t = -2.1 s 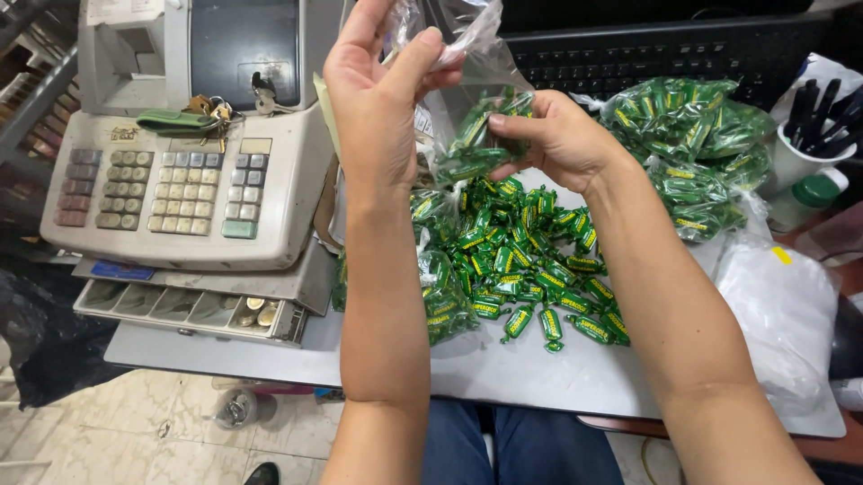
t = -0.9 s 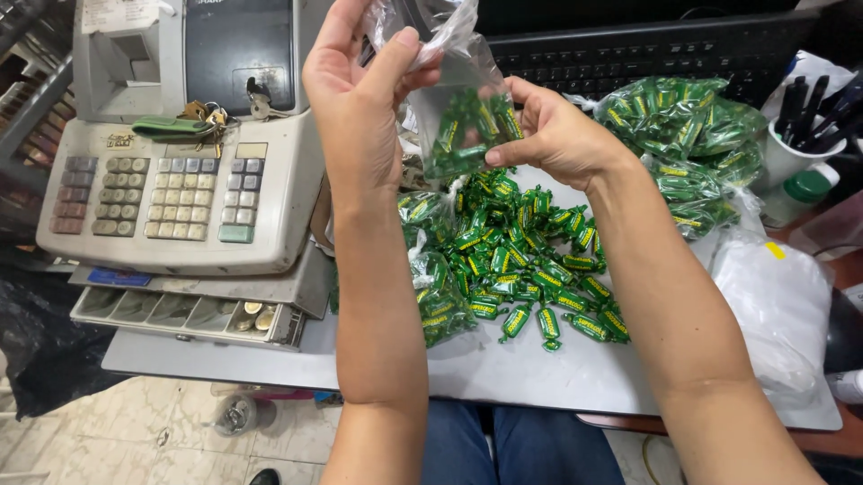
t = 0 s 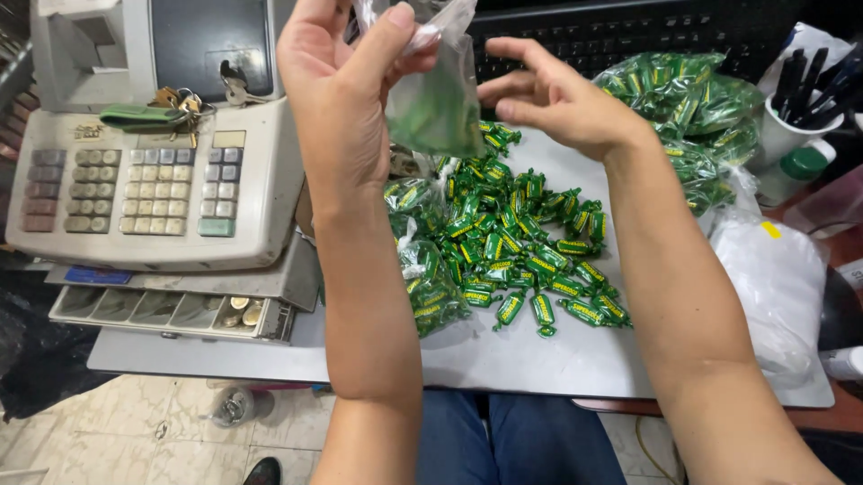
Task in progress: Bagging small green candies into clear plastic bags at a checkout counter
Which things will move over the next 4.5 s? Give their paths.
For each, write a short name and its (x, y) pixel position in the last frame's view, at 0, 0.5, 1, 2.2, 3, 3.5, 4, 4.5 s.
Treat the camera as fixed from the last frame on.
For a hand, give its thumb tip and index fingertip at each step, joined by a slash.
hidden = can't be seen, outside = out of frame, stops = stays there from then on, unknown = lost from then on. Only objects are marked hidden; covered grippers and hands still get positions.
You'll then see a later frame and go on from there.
clear plastic bag of green candies: (431, 88) (442, 90) (476, 112) (508, 138) (483, 98) (465, 102) (505, 123) (503, 144)
handful of green wrapped candies: (499, 136) (503, 144) (540, 113) (542, 59) hidden hidden hidden hidden
handful of green wrapped candies: hidden hidden hidden hidden hidden (510, 150) (575, 53) (523, 70)
left hand: (409, 11)/outside (416, 10)/outside (482, 60)/outside (521, 91)/(511, 26) (465, 47)/outside (460, 36)/(447, 6) (521, 81)/(503, 15) (521, 91)/(517, 39)
right hand: (499, 112)/(487, 51) (498, 167)/(497, 145) (534, 138)/(537, 117) (542, 87)/(533, 64) (535, 101)/(511, 79) (508, 170)/(495, 153) (571, 12)/outside (523, 85)/(508, 76)

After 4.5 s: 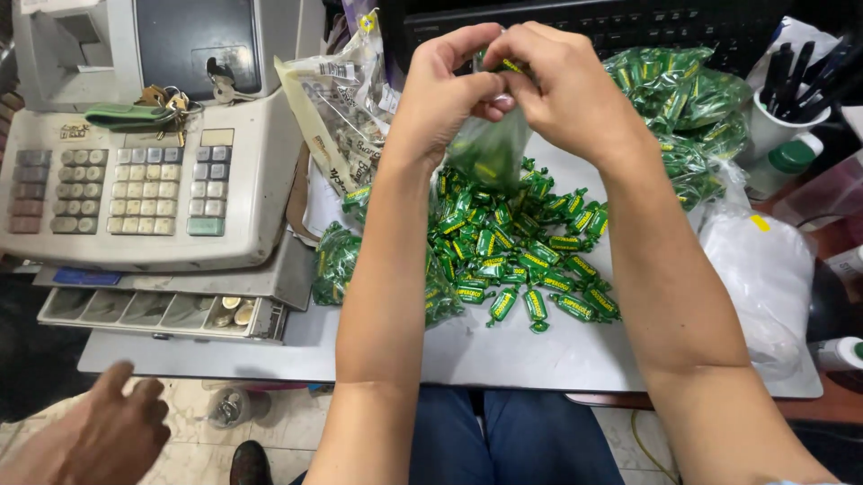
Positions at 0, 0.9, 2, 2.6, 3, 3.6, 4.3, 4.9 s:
clear plastic bag of green candies: (489, 139) (479, 109) (490, 144) (489, 143) (491, 128) (491, 129) (441, 95) (479, 96)
handful of green wrapped candies: (507, 65) (482, 37) hidden hidden hidden hidden hidden hidden
handful of green wrapped candies: hidden hidden (476, 51) (473, 79) hidden hidden hidden hidden
left hand: (506, 86)/(502, 34) (479, 49)/(469, 4) (488, 86)/(487, 49) (481, 99)/(486, 54) (482, 93)/(477, 43) (489, 96)/(485, 51) (423, 19)/outside (469, 41)/outside
right hand: (508, 80)/(492, 70) (473, 144)/(475, 138) (492, 72)/(493, 73) (510, 93)/(494, 94) (525, 59)/(505, 51) (560, 100)/(549, 86) (454, 175)/(452, 153) (530, 123)/(527, 105)

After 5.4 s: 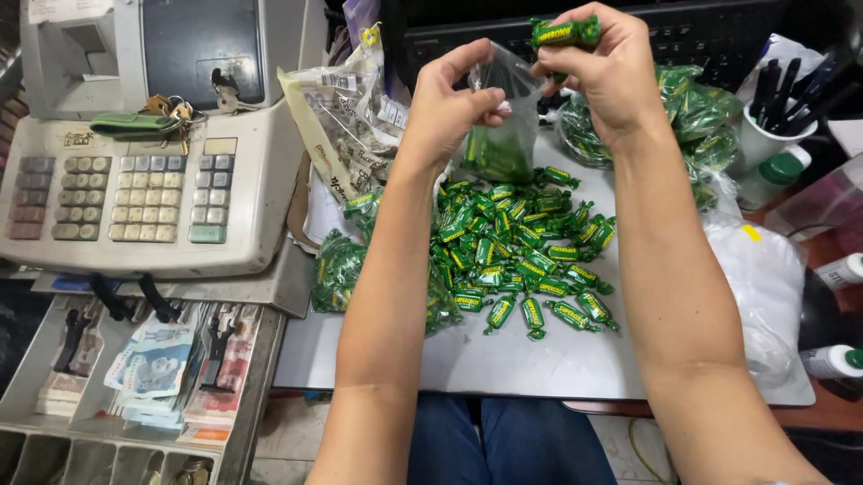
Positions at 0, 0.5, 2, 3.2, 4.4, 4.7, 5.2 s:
clear plastic bag of green candies: (502, 132) (500, 134) (472, 122) (510, 147) (465, 98) (495, 137) (463, 131)
handful of green wrapped candies: (565, 32) (548, 55) hidden hidden hidden hidden hidden
handful of green wrapped candies: hidden hidden hidden hidden (508, 150) (520, 89) hidden
left hand: (504, 96)/(489, 47) (499, 98)/(482, 54) (461, 88)/(431, 41) (500, 107)/(498, 60) (454, 61)/(426, 12) (501, 100)/(490, 39) (470, 88)/(459, 37)
right hand: (535, 56)/(553, 35) (548, 56)/(550, 38) (499, 196)/(515, 160) (519, 114)/(521, 79) (525, 168)/(507, 150) (531, 117)/(525, 92) (473, 157)/(468, 147)

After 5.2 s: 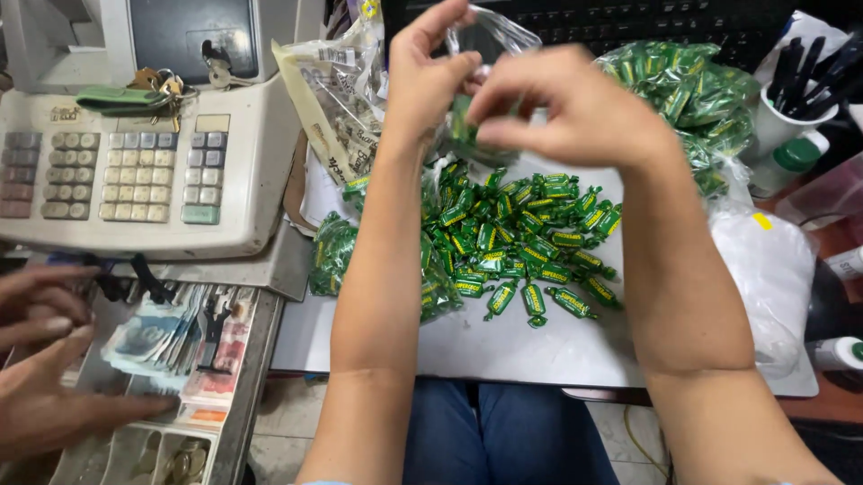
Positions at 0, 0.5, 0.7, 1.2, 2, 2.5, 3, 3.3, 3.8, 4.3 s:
clear plastic bag of green candies: (469, 108) (470, 86) (471, 89) (485, 120) (486, 106) (493, 134) (464, 116) (477, 116) (513, 127) (535, 138)
handful of green wrapped candies: hidden hidden (485, 165) (532, 64) hidden hidden hidden hidden hidden hidden
left hand: (478, 61)/(467, 5) (442, 52)/(434, 1) (449, 58)/(427, 6) (492, 88)/(490, 21) (438, 51)/(460, 33) (486, 54)/(478, 35) (501, 70)/(543, 92) (507, 115)/(523, 128) (528, 145)/(538, 157) (523, 155)/(528, 149)
right hand: (480, 133)/(474, 123) (483, 170)/(467, 161) (495, 181)/(484, 159) (537, 84)/(540, 71) (515, 64)/(504, 65) (482, 94)/(524, 104) (525, 142)/(507, 129) (572, 165)/(551, 149) (561, 157)/(553, 143) (544, 169)/(554, 166)

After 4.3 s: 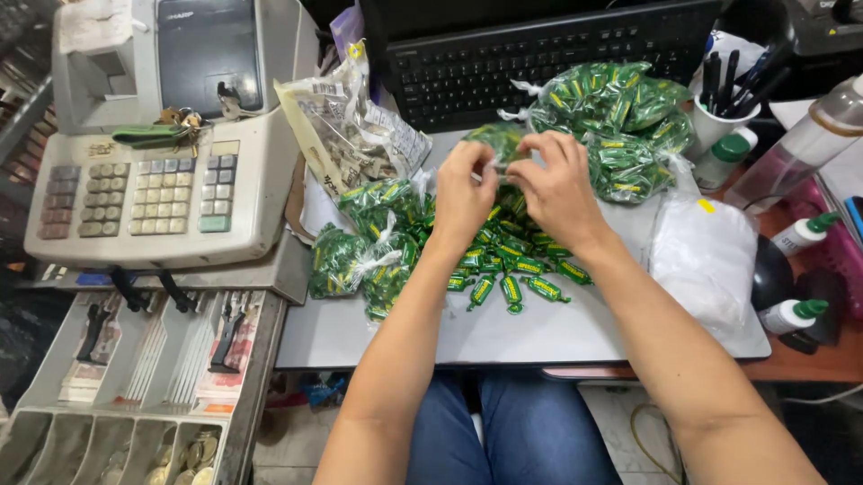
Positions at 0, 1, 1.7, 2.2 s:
clear plastic bag of green candies: (498, 151) (522, 208) (513, 208) (517, 214)
left hand: (491, 167)/(493, 161) (508, 170)/(509, 167) (512, 170)/(512, 171) (526, 171)/(513, 153)
right hand: (506, 175)/(515, 172) (519, 173)/(536, 158) (513, 170)/(510, 162) (524, 159)/(520, 162)

